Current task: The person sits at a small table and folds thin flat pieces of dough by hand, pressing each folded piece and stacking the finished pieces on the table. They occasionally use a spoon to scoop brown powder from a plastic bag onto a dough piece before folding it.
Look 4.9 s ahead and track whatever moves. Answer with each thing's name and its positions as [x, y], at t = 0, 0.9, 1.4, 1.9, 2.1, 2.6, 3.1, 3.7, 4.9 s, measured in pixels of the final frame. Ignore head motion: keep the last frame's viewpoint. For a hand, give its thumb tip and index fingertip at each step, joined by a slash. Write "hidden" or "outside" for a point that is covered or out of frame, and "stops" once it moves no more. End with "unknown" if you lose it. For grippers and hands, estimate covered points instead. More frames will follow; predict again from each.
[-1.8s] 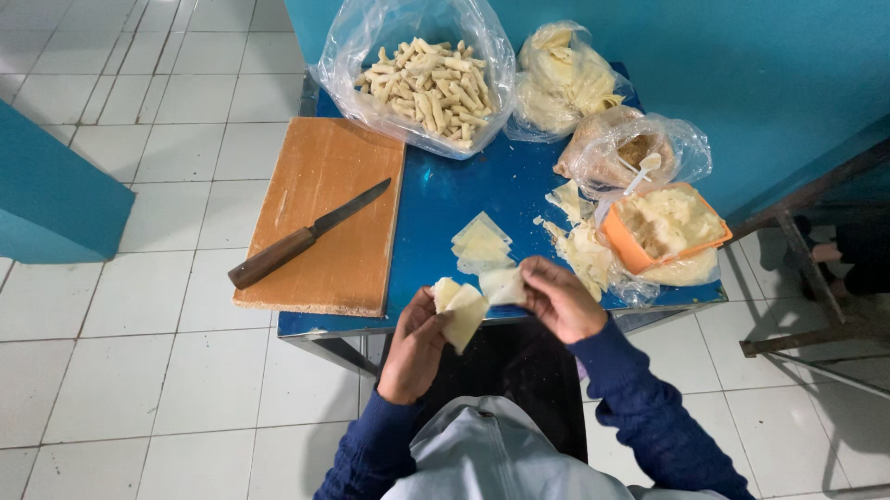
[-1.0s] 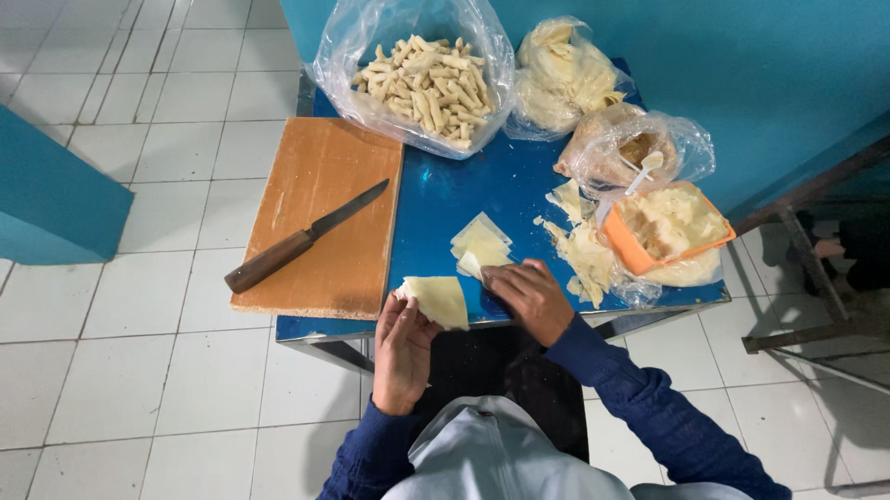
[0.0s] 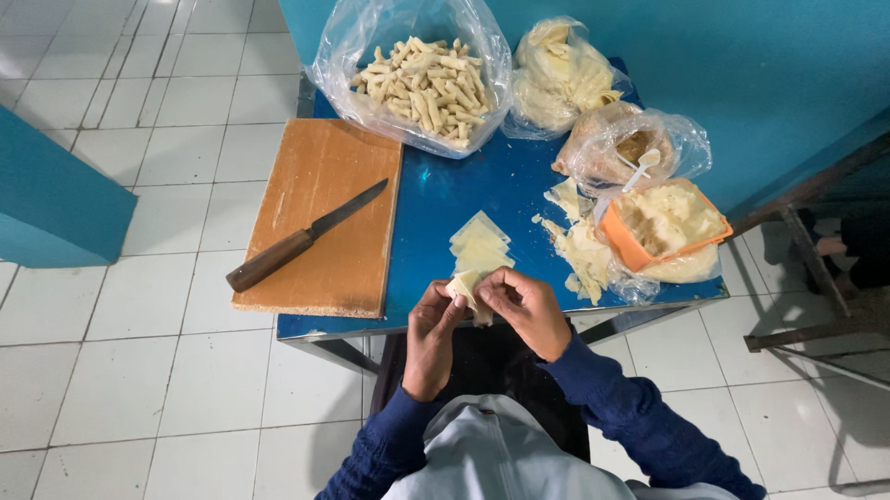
stack of thin dough sheets: [467, 292] [429, 295] [461, 294] [471, 304] [472, 309] [478, 305] [478, 302] [474, 297] [369, 279]
left hand: [461, 297]/[465, 295] [406, 303]/[408, 283] [454, 302]/[458, 297] [478, 310]/[464, 302] [474, 303]/[466, 302] [478, 307]/[471, 300] [473, 301]/[475, 294] [480, 299]/[475, 294] [498, 320]/[473, 291]
right hand: [481, 292]/[478, 291] [486, 288]/[484, 277] [471, 316]/[479, 299] [489, 298]/[481, 302] [493, 291]/[480, 294] [493, 294]/[486, 300] [503, 294]/[496, 298] [490, 304]/[491, 301] [508, 273]/[509, 275]

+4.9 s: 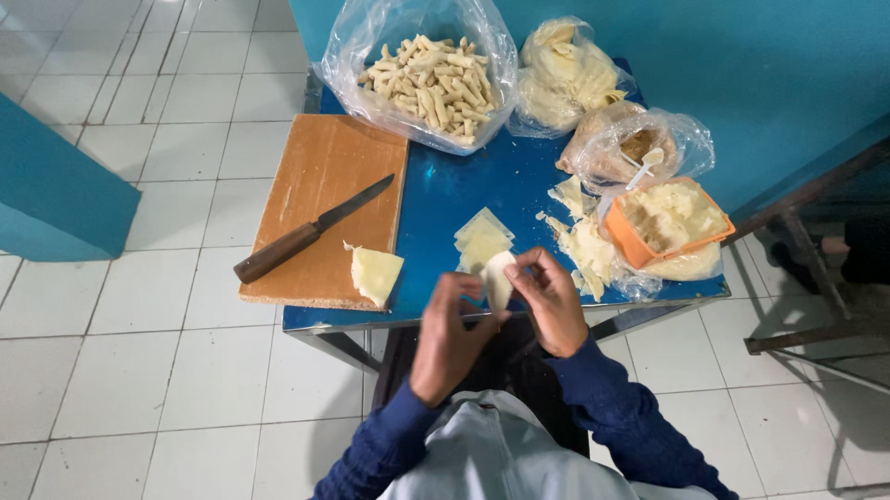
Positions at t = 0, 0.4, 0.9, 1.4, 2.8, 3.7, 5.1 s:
thin dough sheet: [498, 281] [477, 286] [493, 282] [495, 294] [506, 296] [518, 246] [484, 269]
thin dough sheet: hidden hidden hidden hidden [491, 299] [448, 333] [482, 282]
left hand: [501, 316]/[476, 287] [470, 282]/[479, 289] [498, 297]/[487, 291] [496, 295]/[494, 292] [475, 308]/[477, 306] [443, 319]/[462, 307] [474, 285]/[459, 260]
right hand: [511, 270]/[512, 272] [493, 308]/[495, 291] [509, 287]/[510, 286] [504, 293]/[505, 290] [528, 282]/[514, 279] [530, 245]/[529, 244] [494, 279]/[505, 270]

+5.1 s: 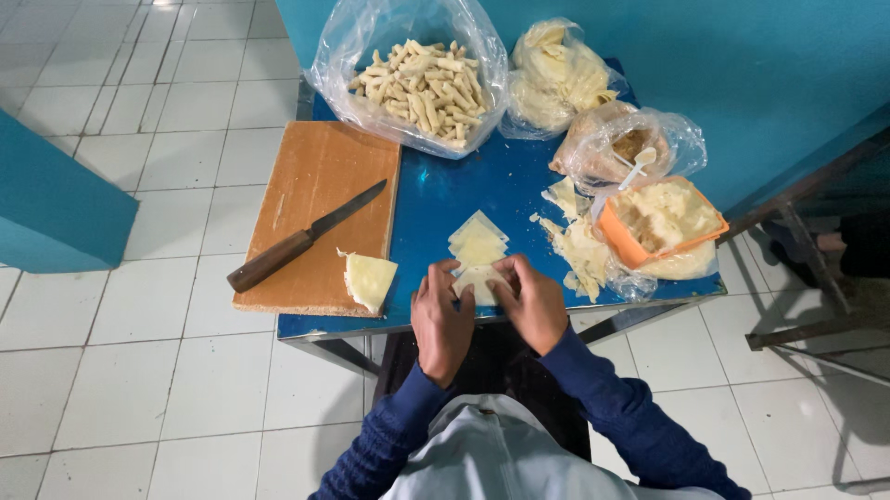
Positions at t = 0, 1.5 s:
right hand: [491, 282]/[502, 272] [619, 251]/[644, 236]

